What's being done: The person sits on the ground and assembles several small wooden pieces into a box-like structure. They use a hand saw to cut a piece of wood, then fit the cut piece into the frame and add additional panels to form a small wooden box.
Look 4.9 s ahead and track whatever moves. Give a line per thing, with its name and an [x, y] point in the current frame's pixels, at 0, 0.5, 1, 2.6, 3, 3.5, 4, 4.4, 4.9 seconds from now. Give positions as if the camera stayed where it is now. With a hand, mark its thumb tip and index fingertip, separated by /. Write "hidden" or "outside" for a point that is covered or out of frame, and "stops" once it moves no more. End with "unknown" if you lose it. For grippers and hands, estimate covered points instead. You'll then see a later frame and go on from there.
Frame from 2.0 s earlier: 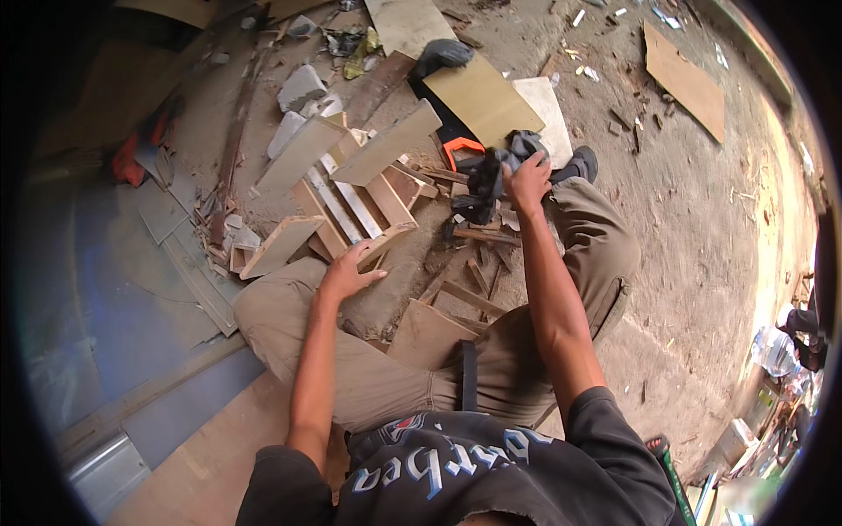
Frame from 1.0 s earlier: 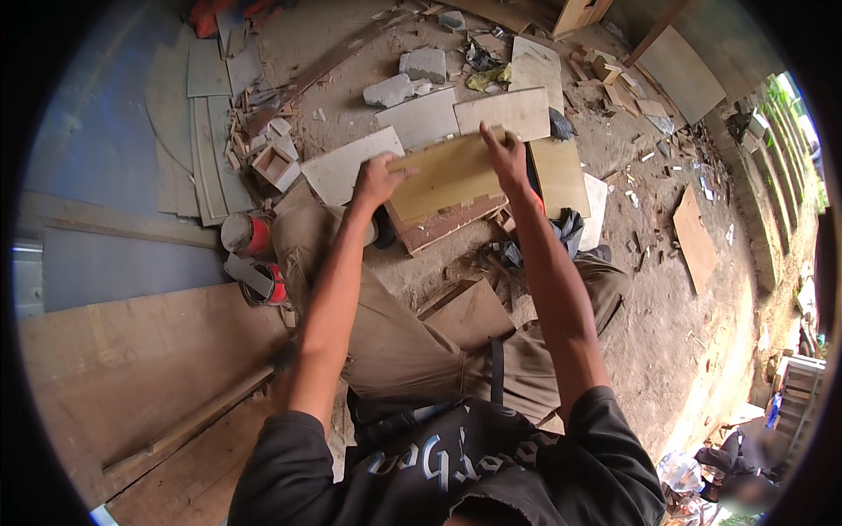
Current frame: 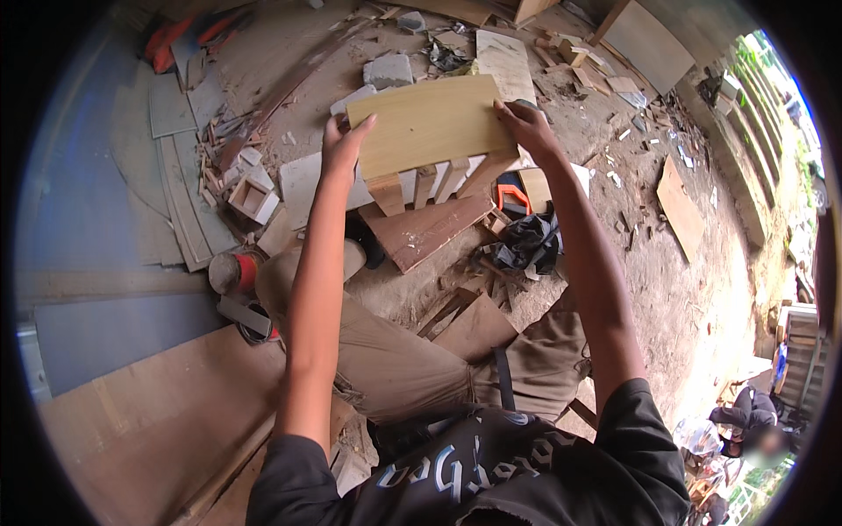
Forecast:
slatted wooden rack with shelf panels: [428, 151] [410, 145] [373, 151] [414, 130] [408, 127] [368, 141] [342, 122] [317, 101] [334, 140]
yellowish plywood panel: [537, 187] [537, 187] [537, 187] [524, 211] [484, 212] [485, 225] [479, 233] stops
left hand: [373, 115]/[359, 110] [342, 157]/[335, 155] [360, 174]/[320, 200] [377, 144]/[373, 155] [360, 144]/[368, 155] [291, 143]/[298, 140] [250, 152]/[265, 134] [236, 144]/[249, 148] [267, 176]/[272, 185]
right hand: [496, 105]/[494, 110] [500, 142]/[489, 144] [518, 198]/[519, 207] [539, 222]/[548, 220] [461, 240]/[486, 227] [483, 187]/[522, 166] [395, 45]/[407, 72] [346, 58]/[352, 71] [358, 136]/[365, 138]

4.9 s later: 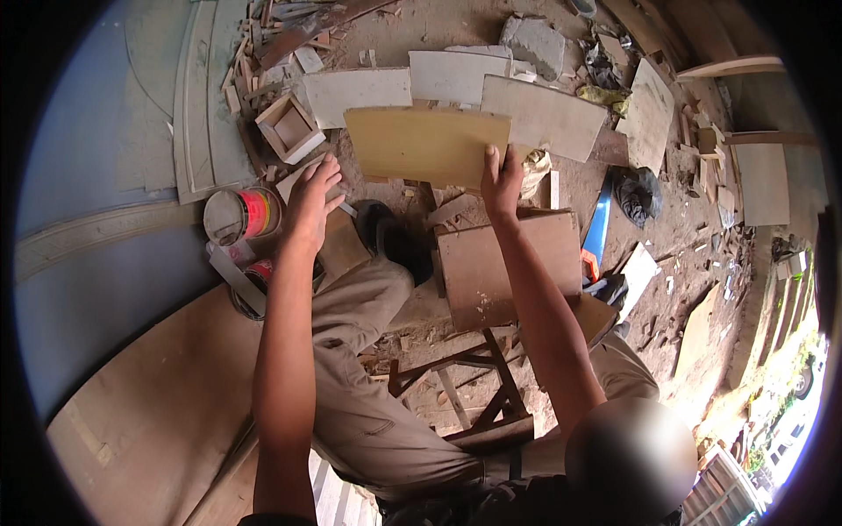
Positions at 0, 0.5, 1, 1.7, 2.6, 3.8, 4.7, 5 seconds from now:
slatted wooden rack with shelf panels: [441, 121] [451, 135] [455, 143] stops
yellowish plywood panel: [595, 318] [595, 318] [595, 318] [605, 394] [609, 341] [545, 267] [541, 268] [536, 277]
hand saw with orange handle: [595, 243] [595, 243] [595, 243] [595, 243] [595, 243] [595, 243] [651, 291] [641, 370]
reddish-brown wooden box: [507, 270] [507, 270] [507, 270] [514, 265] [477, 257] stops
left hand: [330, 156]/[331, 157] [411, 183]/[397, 169] [463, 286]/[453, 275] [516, 313]/[502, 304] [570, 320]/[557, 319] [549, 270]/[555, 241] [561, 253]/[559, 212] [567, 234]/[548, 178]
right hand: [486, 150]/[490, 150] [486, 203]/[511, 186] [584, 296]/[630, 287] [632, 401]/[625, 395] [596, 378]/[586, 362] [571, 306]/[571, 304] [628, 297]/[624, 294] [602, 386]/[601, 384]

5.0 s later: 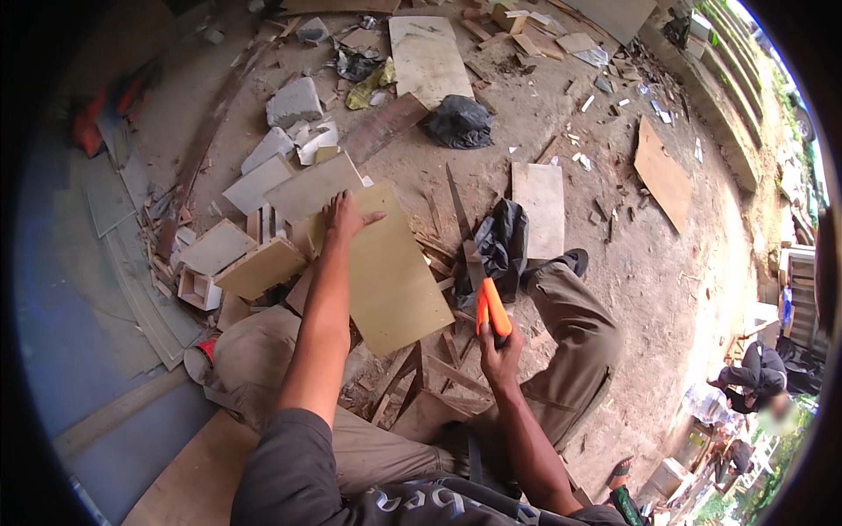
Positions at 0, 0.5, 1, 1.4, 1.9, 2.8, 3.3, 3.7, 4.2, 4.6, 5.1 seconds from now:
yellowish plywood panel: [388, 270] [393, 279] [402, 275] [406, 279] [404, 282] [395, 279] [398, 286] [395, 286] stops
hand saw with orange handle: [484, 283] [507, 281] [470, 320] [500, 241] [448, 183] [473, 212] [478, 227] [484, 237] [431, 282] [467, 265] [484, 261]
reddish-brown wooden box: [303, 289] [303, 289] [303, 289] [303, 289] [303, 289] [319, 322] [309, 323] stops
left hand: [386, 218]/[349, 192] [344, 225]/[328, 241] [348, 288]/[322, 283] [353, 289]/[330, 287] [339, 293]/[319, 295] [301, 316]/[315, 325] [360, 293]/[324, 296] [366, 284]/[324, 270] [390, 266]/[368, 253] [386, 262]/[366, 250] [381, 258]/[363, 249]
right hand: [483, 322]/[488, 321] [505, 312]/[506, 311] [477, 348]/[479, 338] [494, 262]/[505, 265] [447, 205]/[457, 200] [460, 231]/[468, 227] [472, 248]/[482, 245] [473, 258]/[485, 257] [428, 302]/[441, 311] [458, 279]/[467, 280] [477, 272]/[490, 280]

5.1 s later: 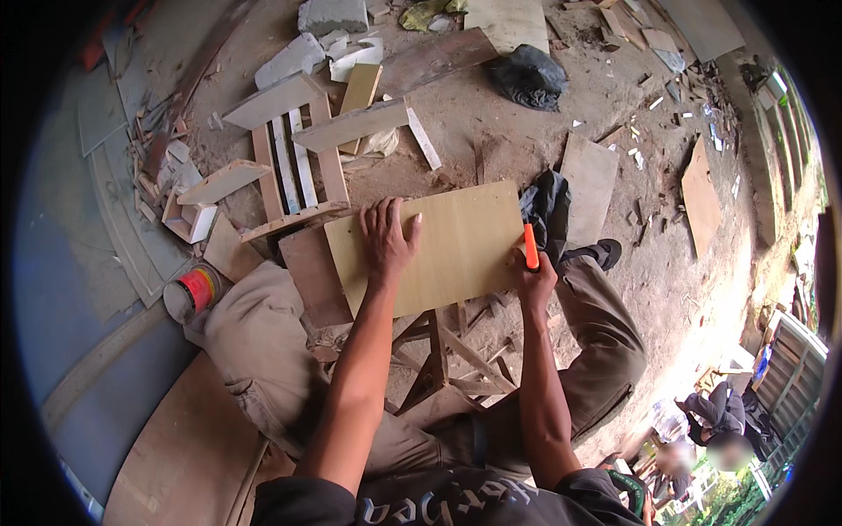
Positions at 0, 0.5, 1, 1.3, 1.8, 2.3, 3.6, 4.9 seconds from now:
yellowish plywood panel: [426, 250] [427, 246] [431, 251] [433, 251] [432, 251] [438, 239] stops
hand saw with orange handle: [529, 237] [533, 230] [538, 240] [539, 244] [535, 236] [537, 162] [506, 171] [506, 171]
left hand: [417, 211]/[397, 195] [419, 210]/[398, 194] [426, 224]/[408, 204] [427, 228]/[408, 208] [426, 222]/[405, 203] [421, 217]/[402, 196] [417, 222]/[397, 200] [411, 216]/[392, 197]
right hand: [519, 248]/[530, 259] [524, 243]/[534, 252] [526, 252]/[533, 266] [528, 253]/[536, 265] [525, 249]/[533, 259] [540, 193]/[548, 192] [470, 202]/[469, 193] [540, 234]/[540, 240]

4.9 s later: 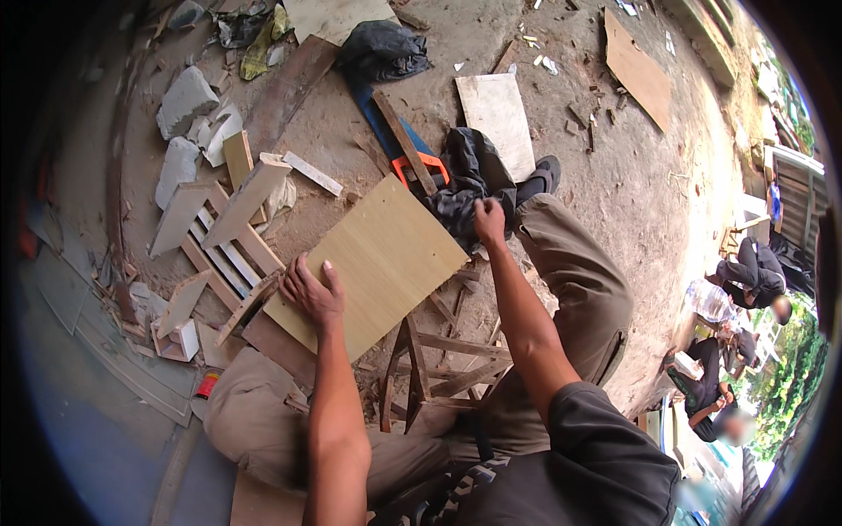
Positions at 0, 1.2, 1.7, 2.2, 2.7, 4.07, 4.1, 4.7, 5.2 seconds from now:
yellowish plywood panel: [368, 267] [360, 276] [359, 273] [366, 267] [365, 269] [356, 280] [356, 279] [357, 278] [369, 263]
hand saw with orange handle: [408, 155] [408, 155] [408, 155] [408, 155] [408, 155] [442, 166] [451, 159] [440, 175] [468, 206]
black plastic bag: [471, 184] [405, 61] [342, 98] [342, 98] [340, 96] [302, 128] stops
narrow brown wooden strip: [404, 142] [404, 142] [404, 142] [451, 159] [459, 134] stops
left hand: [327, 263]/[303, 254] [333, 256]/[308, 249] [334, 262]/[310, 253] [326, 265]/[303, 255] [325, 267]/[302, 259] [333, 264]/[307, 255] [334, 264]/[308, 254] [328, 262]/[299, 252] [330, 315]/[316, 310]
right hand: [477, 199]/[481, 204] outside [417, 147]/[428, 148] [458, 172]/[462, 164] [346, 114]/[379, 71] [447, 183]/[448, 174] [454, 177]/[457, 171] [435, 207]/[444, 196] [458, 226]/[460, 222]

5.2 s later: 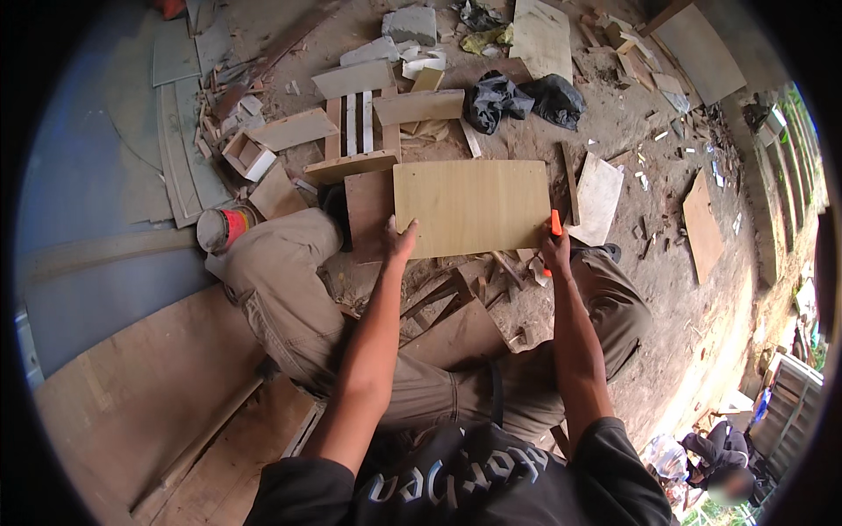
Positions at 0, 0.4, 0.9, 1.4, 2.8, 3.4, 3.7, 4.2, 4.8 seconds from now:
yellowish plywood panel: [471, 208] [493, 172] [496, 196] [504, 183] [470, 215] [469, 205] stops
hand saw with orange handle: [555, 221] [609, 194] [624, 195] [611, 216] [555, 201] [559, 192] [563, 199] [562, 196] [550, 202]
left hand: [414, 222]/[398, 217] [381, 164]/[404, 161] [332, 176]/[352, 162] [354, 172]/[371, 163] [416, 224]/[390, 222] [415, 224]/[387, 222] [420, 223]/[389, 220] [424, 223]/[392, 217] [452, 177]/[443, 167]
right hand: [544, 226]/[546, 226] [599, 202]/[594, 202] [628, 222]/[623, 204] [622, 208]/[609, 203] [548, 208]/[553, 214] [551, 199]/[555, 197] [555, 205]/[556, 203] [554, 198]/[558, 197] [540, 207]/[547, 209]

